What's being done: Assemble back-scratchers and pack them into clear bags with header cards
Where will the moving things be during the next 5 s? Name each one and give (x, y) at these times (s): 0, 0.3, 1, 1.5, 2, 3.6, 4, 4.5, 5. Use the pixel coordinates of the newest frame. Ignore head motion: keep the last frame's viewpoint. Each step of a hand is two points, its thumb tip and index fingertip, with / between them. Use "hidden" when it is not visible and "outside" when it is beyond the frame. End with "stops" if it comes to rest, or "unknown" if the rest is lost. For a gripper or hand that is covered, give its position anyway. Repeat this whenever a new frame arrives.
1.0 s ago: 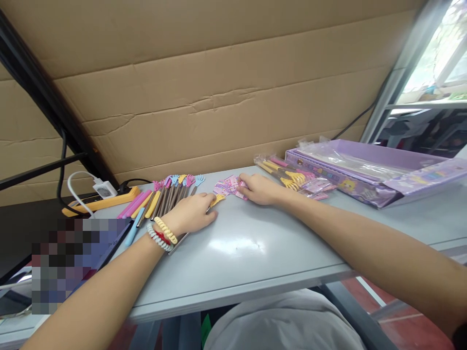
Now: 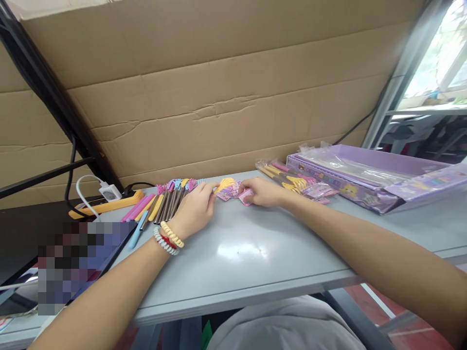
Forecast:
yellow telescopic back-scratcher: (215, 192) (216, 196) (219, 200) (221, 198) (236, 175) (273, 148) (278, 145) (298, 160) (290, 158)
pink header card: (246, 196) (242, 192) hidden hidden hidden hidden hidden (249, 188) (263, 177)
left hand: (213, 195)/(219, 186) (216, 197)/(219, 200) (220, 202)/(217, 209) (223, 199)/(219, 206) (213, 185)/(208, 195) (190, 183)/(192, 183) (201, 187)/(204, 185) (201, 189)/(202, 196) (202, 188)/(203, 194)
right hand: (247, 201)/(241, 198) (245, 196)/(244, 197) (230, 196)/(233, 201) (234, 192)/(236, 197) (266, 159)/(264, 164) (369, 106)/(353, 119) (286, 128)/(286, 145) (241, 171)/(242, 185) (257, 154)/(251, 176)

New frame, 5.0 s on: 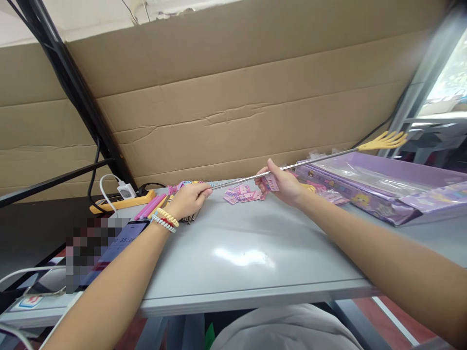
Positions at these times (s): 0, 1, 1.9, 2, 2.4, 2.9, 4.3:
yellow telescopic back-scratcher: (299, 164) (291, 161) (282, 173) (281, 175) (270, 172) (268, 183) (238, 181)
pink header card: (271, 182) (284, 176) (287, 208) stops
left hand: (211, 190)/(211, 196) (205, 189)/(196, 200) (217, 199)/(210, 207) (221, 200)/(215, 207) (222, 192)/(214, 198) (230, 198)/(220, 208) (215, 191)/(205, 202)
right hand: (265, 159)/(259, 180) (280, 157)/(287, 171) (266, 174)/(276, 182) (255, 181)/(268, 188) (271, 159)/(279, 174) (252, 181)/(265, 192) (282, 148)/(272, 160)

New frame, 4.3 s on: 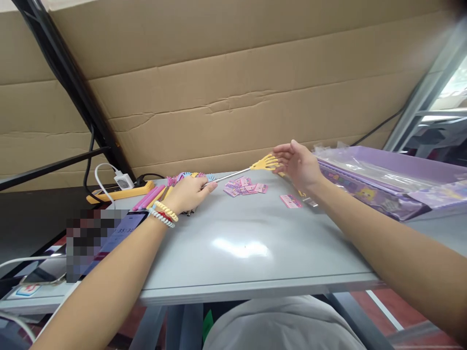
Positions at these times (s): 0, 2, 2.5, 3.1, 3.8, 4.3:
yellow telescopic back-scratcher: (239, 173) (228, 194) (226, 188) (226, 180) (213, 183) (218, 177)
pink header card: (290, 201) (281, 190) (269, 176) (266, 182) (264, 192) (264, 192)
left hand: (216, 183)/(205, 195) (222, 197)/(229, 194) (221, 191)/(224, 191) (226, 187)/(223, 187) (220, 183)/(225, 179) (214, 192)/(229, 175)
right hand: (287, 139)/(276, 152) (277, 199)/(285, 190) (270, 178)/(262, 174) (268, 182)/(265, 181) (275, 173)/(276, 169) (340, 161)/(351, 160)

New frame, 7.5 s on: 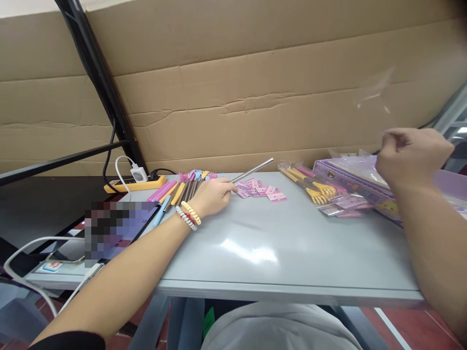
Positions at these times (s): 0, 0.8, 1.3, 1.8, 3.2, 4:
yellow telescopic back-scratcher: (241, 177) (233, 173) (230, 173) (233, 177) (248, 194) (260, 184)
clear plastic bag: (381, 122) (301, 188) (293, 187) (296, 193) (252, 185) (249, 187)
left hand: (226, 190)/(237, 192) (223, 188)/(231, 190) (221, 187)/(229, 190) (225, 190)/(232, 192) (238, 203)/(243, 205) (233, 194)/(241, 192)
right hand: (382, 142)/(377, 137) (287, 172)/(290, 177) (282, 181)/(288, 186) (279, 184)/(281, 175) (262, 194)/(260, 194) (267, 210)/(279, 206)

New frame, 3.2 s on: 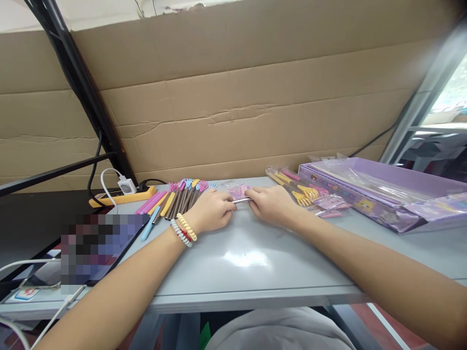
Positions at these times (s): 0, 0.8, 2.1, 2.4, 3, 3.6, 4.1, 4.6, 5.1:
yellow telescopic back-scratcher: (238, 201) (250, 190) (249, 177) (245, 175) (251, 172) (243, 182) (242, 194) (257, 171) (250, 176)
clear plastic bag: (241, 192) (239, 193) (225, 184) (226, 186) (221, 190) (201, 180) (226, 195) (227, 187) (232, 176)
left hand: (228, 210)/(233, 213) (223, 202)/(231, 199) (227, 193)/(234, 186) (227, 192)/(230, 187) (227, 195)/(227, 197) (213, 190)/(219, 188) (230, 201)/(232, 197) (224, 184)/(216, 199) (239, 200)/(233, 183)
right hand: (251, 200)/(250, 200) (257, 216)/(268, 211) (245, 214)/(252, 202) (246, 209)/(248, 198) (248, 198)/(261, 200) (248, 191)/(262, 199) (242, 207)/(244, 208) (250, 186)/(255, 201) (245, 192)/(256, 201)

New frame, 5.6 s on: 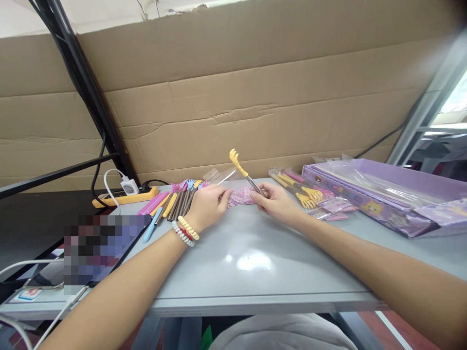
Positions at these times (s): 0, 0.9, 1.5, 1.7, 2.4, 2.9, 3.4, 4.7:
yellow telescopic back-scratcher: (249, 178) (243, 189) (239, 193) (241, 193) (242, 191) (241, 193) (240, 194) (245, 186)
clear plastic bag: (220, 181) (236, 196) (219, 179) (214, 176) stops
left hand: (230, 192)/(228, 200) (240, 207)/(245, 204) (223, 184)/(220, 194) (218, 178)/(218, 190) (216, 176)/(218, 188) (218, 177)/(221, 188) (214, 175)/(218, 190) (214, 176)/(218, 195)
right hand: (248, 194)/(250, 197) (245, 208)/(260, 210) (246, 204)/(262, 210) (248, 203)/(265, 210) (252, 198)/(262, 209) (250, 197)/(263, 212) (250, 198)/(256, 204) (257, 192)/(260, 197)

